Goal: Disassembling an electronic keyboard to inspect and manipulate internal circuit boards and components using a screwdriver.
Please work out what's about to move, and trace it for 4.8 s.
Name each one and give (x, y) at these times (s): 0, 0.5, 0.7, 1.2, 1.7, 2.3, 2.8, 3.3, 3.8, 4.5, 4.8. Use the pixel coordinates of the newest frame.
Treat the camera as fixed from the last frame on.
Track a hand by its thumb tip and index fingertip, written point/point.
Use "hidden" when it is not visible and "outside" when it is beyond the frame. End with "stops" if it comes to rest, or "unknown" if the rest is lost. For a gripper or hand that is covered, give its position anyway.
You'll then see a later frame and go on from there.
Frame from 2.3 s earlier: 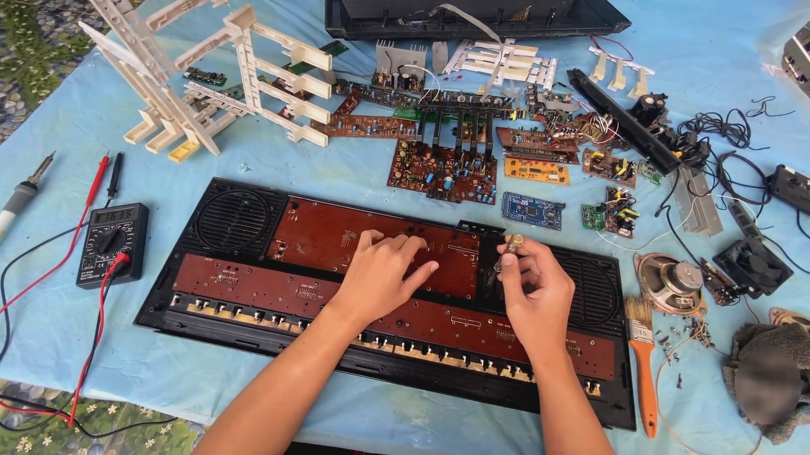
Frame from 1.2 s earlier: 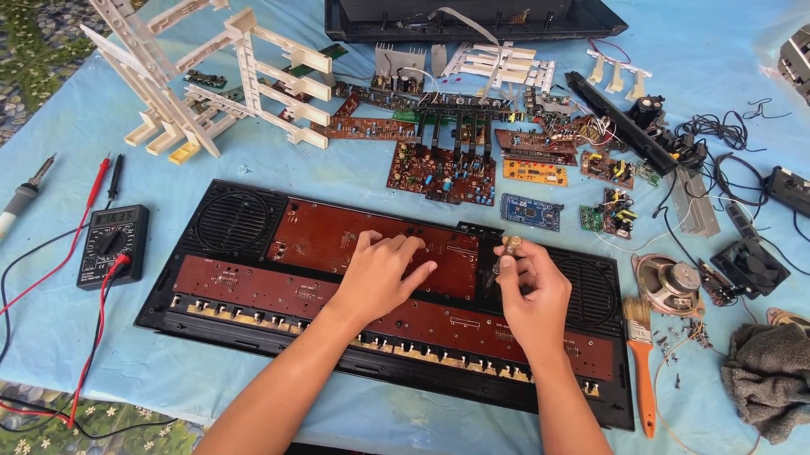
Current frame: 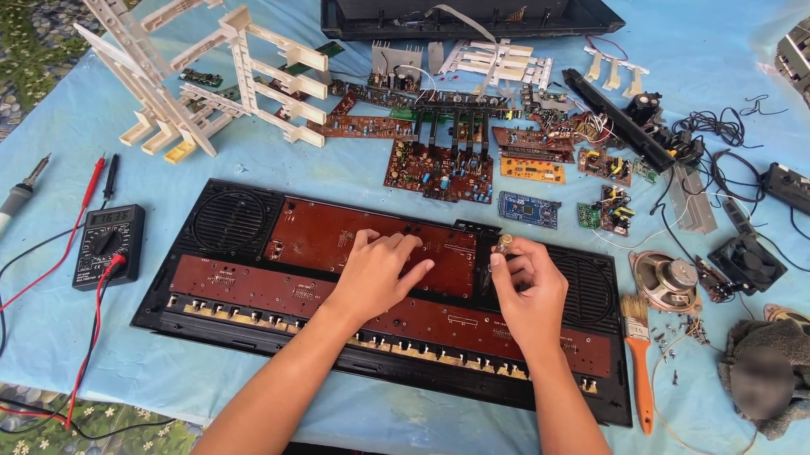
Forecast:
clear-handled tester screwdriver: (499, 253) (499, 253) (499, 253) (498, 253) (497, 252) (497, 252) (497, 253) (500, 251) (507, 255) (507, 257) (525, 257)
right hand: (499, 256)/(504, 247) (500, 256)/(504, 246) (500, 256)/(504, 246) (498, 257)/(502, 246) (498, 257)/(503, 247) (497, 257)/(502, 247) (500, 256)/(502, 244) (502, 255)/(506, 242) (510, 258)/(508, 245) (511, 259)/(509, 242) (532, 254)/(536, 239)

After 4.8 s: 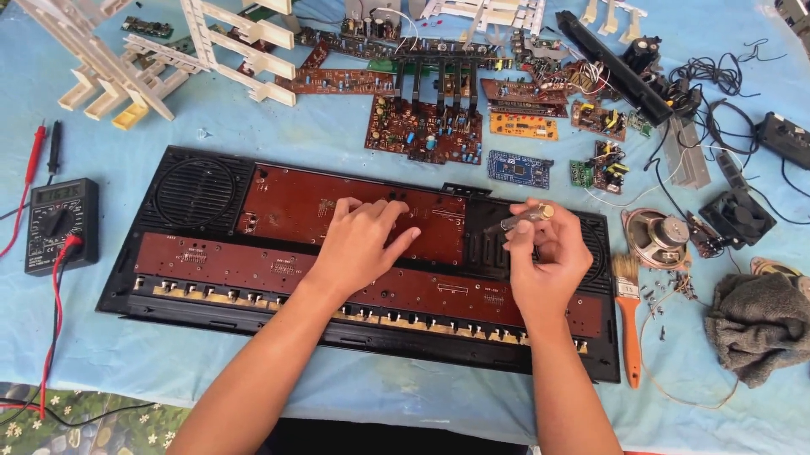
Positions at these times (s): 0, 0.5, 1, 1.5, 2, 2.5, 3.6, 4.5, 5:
clear-handled tester screwdriver: (516, 222) (504, 220) (501, 215) (497, 213) (496, 221) (489, 218) (507, 223) (491, 219) (493, 219)
right hand: (524, 220)/(528, 203) (514, 221)/(513, 204) (508, 217)/(510, 201) (496, 213)/(500, 204) (483, 222)/(504, 219) (478, 222)/(494, 222) (493, 216)/(512, 220) (488, 218)/(483, 205) (482, 218)/(491, 214)

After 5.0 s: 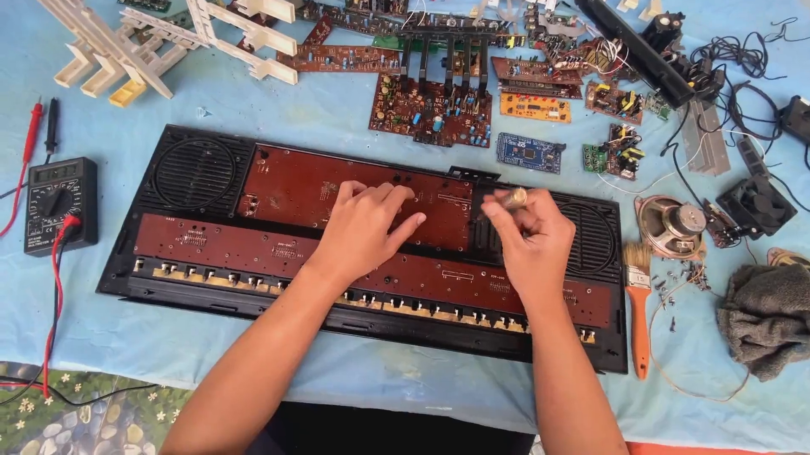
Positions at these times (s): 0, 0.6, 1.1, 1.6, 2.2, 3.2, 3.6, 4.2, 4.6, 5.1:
clear-handled tester screwdriver: (501, 205) (507, 206) (509, 193) (509, 193) (521, 197) (449, 257) (454, 252) (463, 239) (485, 241) (494, 231)
left hand: (417, 217)/(411, 198) (408, 198)/(410, 192) (401, 194)/(406, 192) (404, 198)/(407, 198) (405, 197)/(408, 196) (398, 226)/(426, 164) (390, 215)/(413, 151) (397, 213)/(420, 154) (415, 213)/(436, 161) (421, 214)/(434, 161)
right hand: (490, 204)/(499, 200) (491, 205)/(511, 206) (516, 199)/(506, 175) (514, 198)/(508, 180) (529, 200)/(526, 178) (455, 265)/(447, 258) (464, 260)/(454, 251) (473, 230)/(466, 246) (506, 226)/(491, 240) (510, 222)/(495, 227)

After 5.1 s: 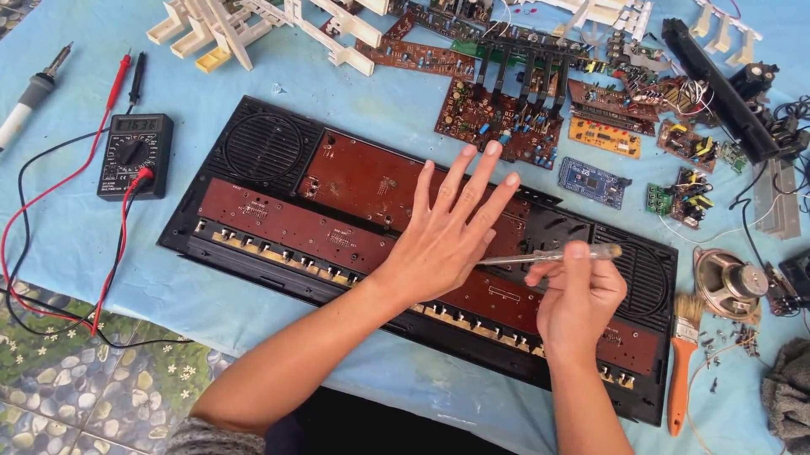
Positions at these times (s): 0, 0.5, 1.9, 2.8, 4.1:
clear-handled tester screwdriver: (554, 255) (521, 259) (378, 340) (533, 309) (502, 349)
left hand: (488, 226)/(517, 177) (481, 223)/(511, 175) (491, 249)/(529, 195) (514, 281)/(485, 275) (528, 367)/(564, 320)
right hand: (574, 250)/(556, 252) (532, 264)/(521, 254) (390, 312)/(394, 317) (521, 266)/(546, 291) (470, 378)/(481, 368)

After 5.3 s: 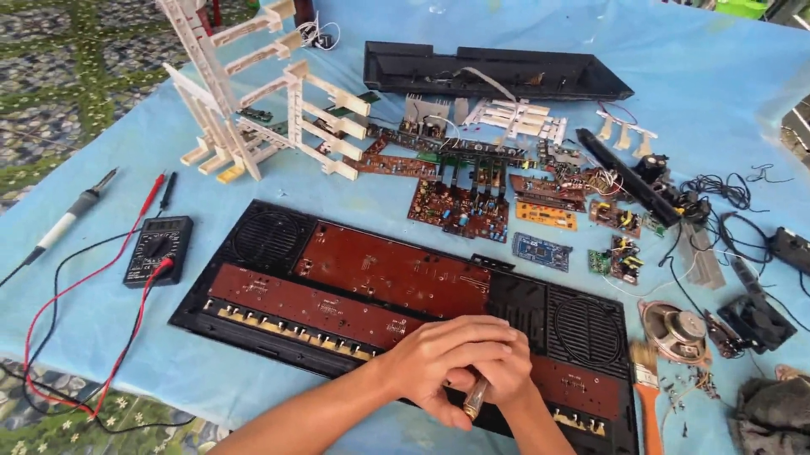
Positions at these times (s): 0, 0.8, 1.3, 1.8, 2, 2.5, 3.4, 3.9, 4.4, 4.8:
clear-handled tester screwdriver: (478, 391) (477, 392) (479, 386) (484, 377) (482, 337) (479, 318) (517, 283) (507, 286) (535, 283) (529, 283)
left hand: (468, 426)/(509, 347) (466, 434)/(502, 349) outside (358, 356)/(399, 265) (440, 328)/(457, 270) (467, 320)/(472, 303) (450, 295)/(458, 296) stops
right hand: (459, 412)/(464, 394) (457, 375)/(460, 357) (456, 361)/(464, 360) (462, 344)/(474, 354) (459, 311)/(480, 332) (479, 304)/(486, 318) (518, 283)/(541, 257) (501, 288)/(519, 262) (530, 278)/(554, 260) (524, 281)/(545, 265)

